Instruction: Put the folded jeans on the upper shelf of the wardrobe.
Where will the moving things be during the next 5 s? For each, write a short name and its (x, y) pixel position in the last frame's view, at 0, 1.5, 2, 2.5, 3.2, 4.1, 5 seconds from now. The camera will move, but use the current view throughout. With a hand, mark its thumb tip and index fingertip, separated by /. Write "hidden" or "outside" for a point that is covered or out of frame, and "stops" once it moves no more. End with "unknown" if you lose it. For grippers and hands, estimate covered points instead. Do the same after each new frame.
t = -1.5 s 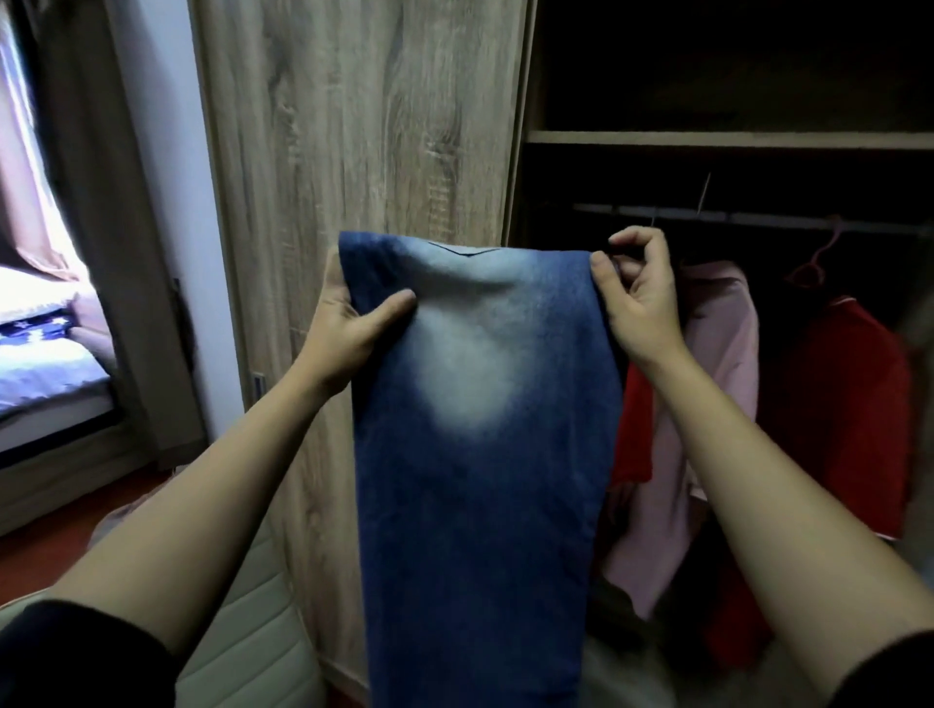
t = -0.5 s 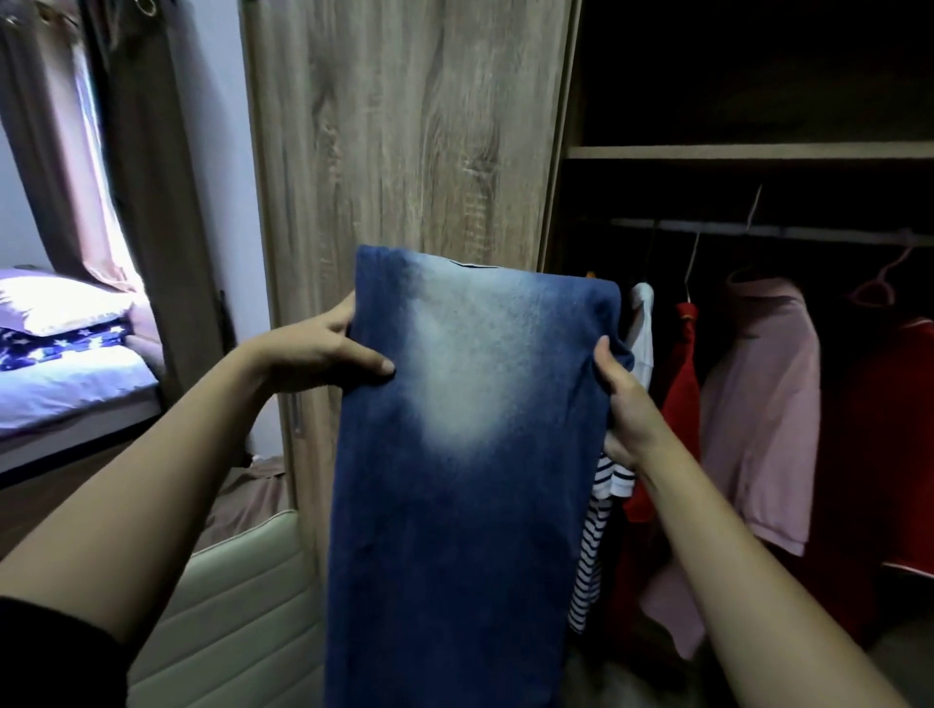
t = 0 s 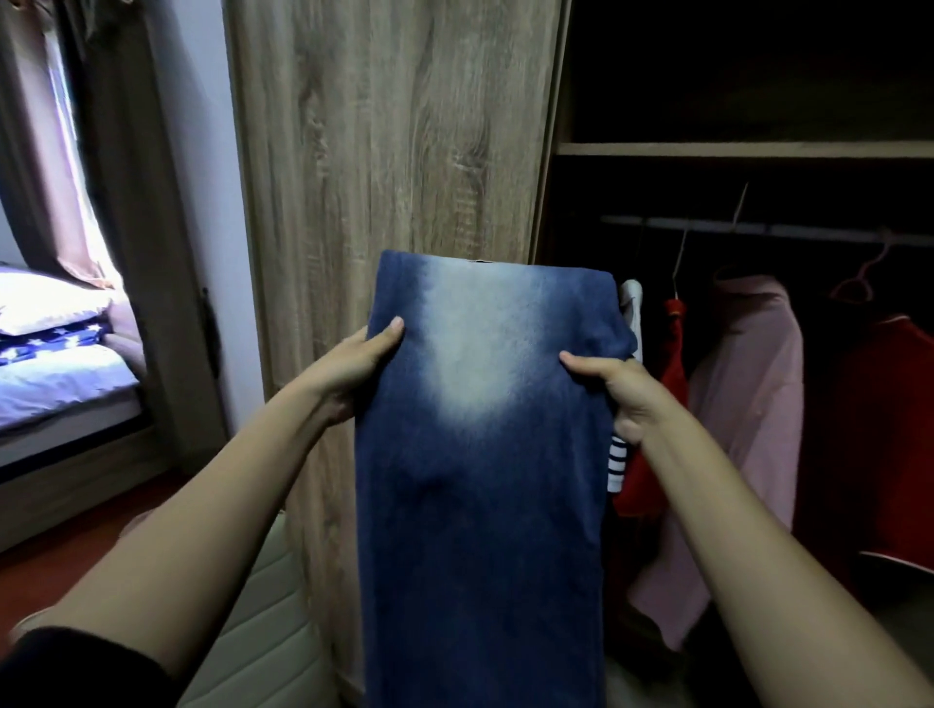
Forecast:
blue denim jeans: (486, 474) (487, 463) (510, 475) (502, 475) (505, 456) (529, 443) (488, 534)
left hand: (408, 326)/(417, 331) (431, 363)/(429, 362) (410, 341)/(406, 330) (437, 333)/(417, 286) (412, 271)/(407, 261) (466, 383)/(473, 358) (441, 405)/(405, 389)
right hand: (554, 360)/(550, 351) (567, 327)/(561, 297) (583, 322)/(585, 310) (594, 358)/(622, 340) (575, 310)/(646, 278) (630, 212)/(610, 247) (567, 422)/(553, 407)

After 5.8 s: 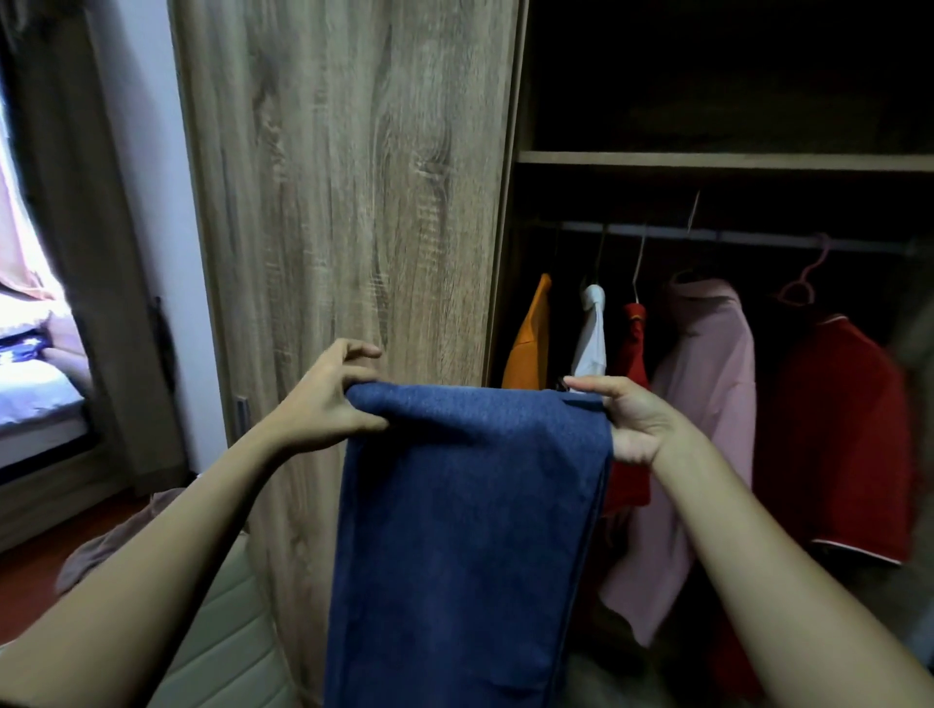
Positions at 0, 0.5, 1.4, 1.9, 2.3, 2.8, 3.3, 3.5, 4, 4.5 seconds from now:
blue denim jeans: (464, 533) (433, 558) (490, 504) (497, 505) (483, 486) (499, 496) (475, 509) (470, 490) (481, 471) (481, 528)
left hand: (391, 428)/(398, 403) (449, 421)/(447, 400) (404, 434)/(371, 386) (420, 387)/(422, 371) (428, 379)/(425, 352) (424, 455)/(408, 399) (392, 464)/(399, 385) (384, 441)/(394, 360) (390, 396)/(386, 375) (395, 371)/(401, 373)
right hand: (571, 390)/(545, 397) (492, 474)/(509, 402) (438, 352)/(488, 338) (534, 315)/(603, 218) (554, 462)/(566, 424) (572, 397)/(566, 386) (569, 487)/(562, 419) (562, 446)/(575, 382) (568, 384)/(579, 365) (581, 396)/(630, 357)

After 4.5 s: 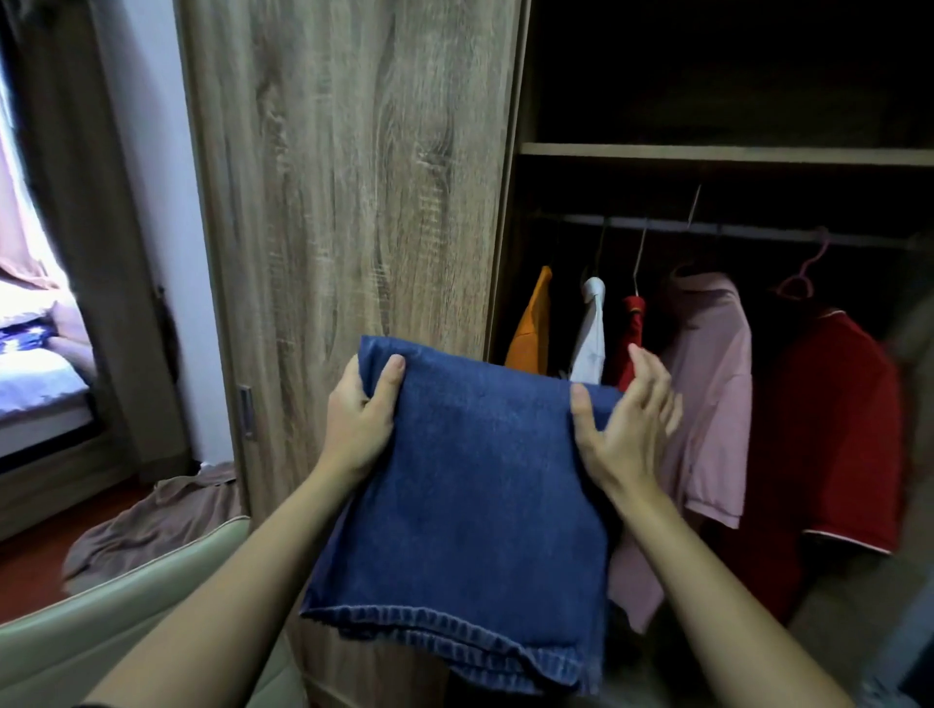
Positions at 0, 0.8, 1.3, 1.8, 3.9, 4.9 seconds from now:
blue denim jeans: (479, 511) (474, 506) (475, 443) (478, 465) (763, 95) (860, 104)
left hand: (396, 358)/(402, 360) (440, 435)/(441, 421) (408, 450)/(374, 455) (408, 398)/(423, 412) (660, 14)/(674, 100) (797, 108)/(831, 67)
right hand: (578, 384)/(626, 347) (484, 407)/(508, 385) (485, 348)/(520, 352) (517, 424)/(548, 359) (828, 123)/(822, 60) (913, 118)/(888, 64)

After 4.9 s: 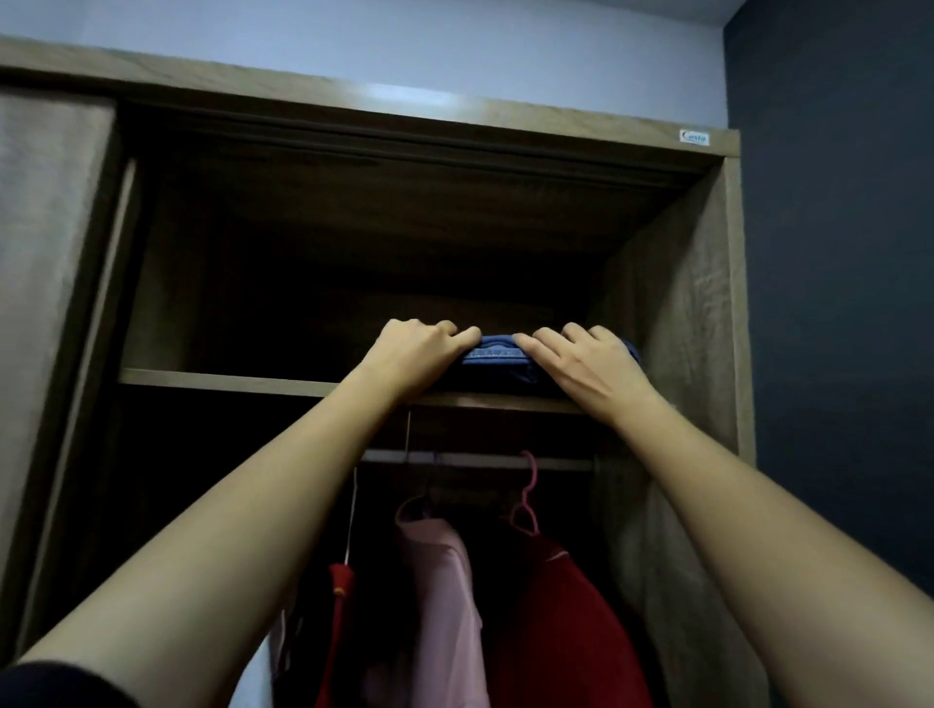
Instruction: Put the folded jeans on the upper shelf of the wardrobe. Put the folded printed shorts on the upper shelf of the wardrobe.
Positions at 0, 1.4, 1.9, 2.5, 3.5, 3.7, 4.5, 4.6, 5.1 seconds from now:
blue denim jeans: (504, 356) (518, 385) hidden hidden hidden hidden hidden hidden hidden
left hand: (460, 351)/(480, 317) (184, 534)/(212, 489) unknown
right hand: (557, 367)/(523, 320) (294, 580)/(324, 503) unknown

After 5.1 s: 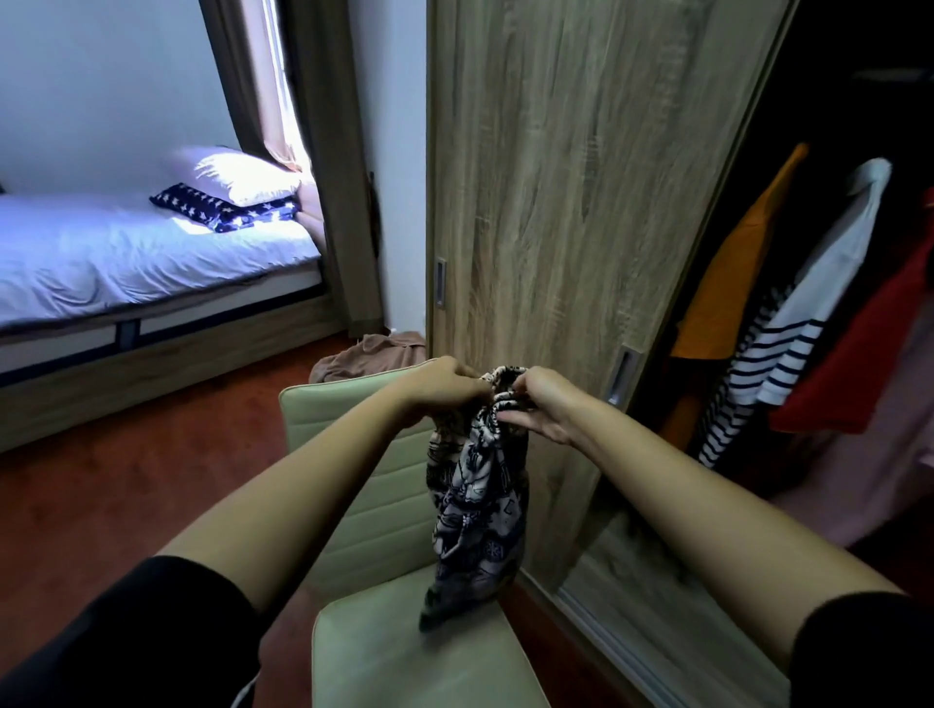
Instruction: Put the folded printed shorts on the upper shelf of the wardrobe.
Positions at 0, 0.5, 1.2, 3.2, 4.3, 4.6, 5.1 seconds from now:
navy and white printed shorts: (479, 496) (461, 490) (442, 481) (429, 590) (400, 672) (398, 666) (412, 634)
left hand: (494, 394)/(481, 407) (444, 414)/(479, 385) (431, 365)/(422, 331) (281, 586)/(268, 613) (274, 706)/outside (272, 707)/outside (373, 628)/(350, 623)
right hand: (514, 391)/(501, 386) (508, 402)/(514, 406) (470, 336)/(472, 315) (514, 525)/(528, 544) (481, 582)/(484, 581) (402, 666)/(399, 636) (413, 606)/(390, 635)

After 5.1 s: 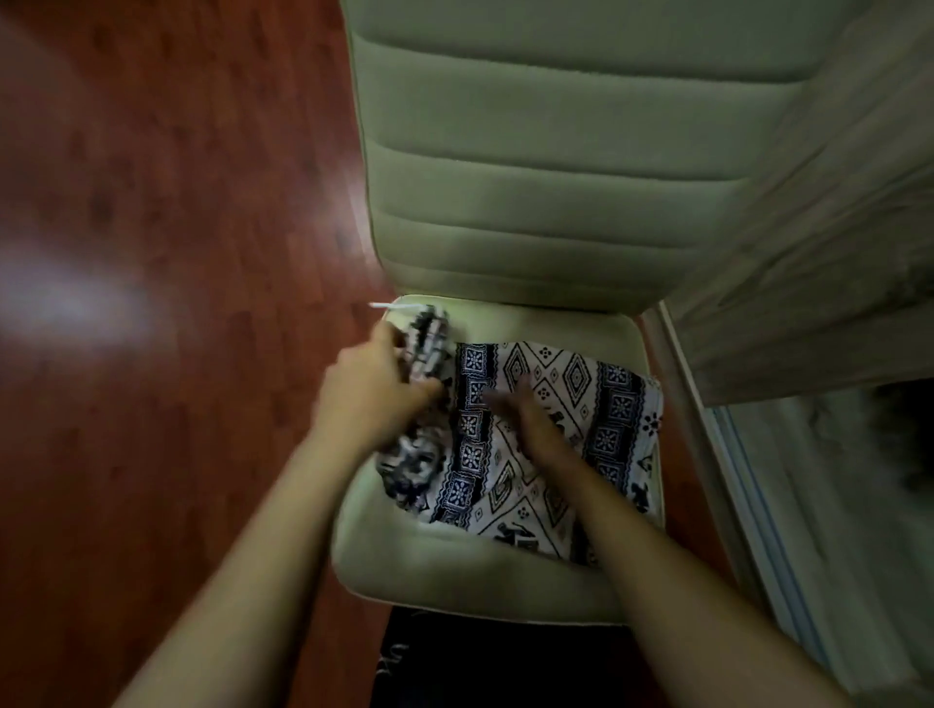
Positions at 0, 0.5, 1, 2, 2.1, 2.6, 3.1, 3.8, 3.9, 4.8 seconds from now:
navy and white printed shorts: (511, 438) (533, 450) (528, 445) (532, 444) (529, 441) (549, 449) (590, 451) (557, 438) stops
left hand: (448, 384)/(415, 356) (493, 521)/(493, 420) (483, 497)/(480, 443) (455, 418)/(422, 394) (446, 431)/(398, 420) (511, 496)/(507, 444) (646, 581)/(606, 491) (492, 506)/(532, 462) (477, 478)/(514, 454) (466, 356)/(455, 358)
right hand: (529, 375)/(478, 389) (535, 394)/(542, 371) (515, 414)/(547, 366) (500, 442)/(523, 388) (496, 439)/(517, 386) (528, 355)/(510, 368) (617, 384)/(607, 379) (607, 415)/(626, 388) (596, 422)/(627, 405) (651, 377)/(643, 404)

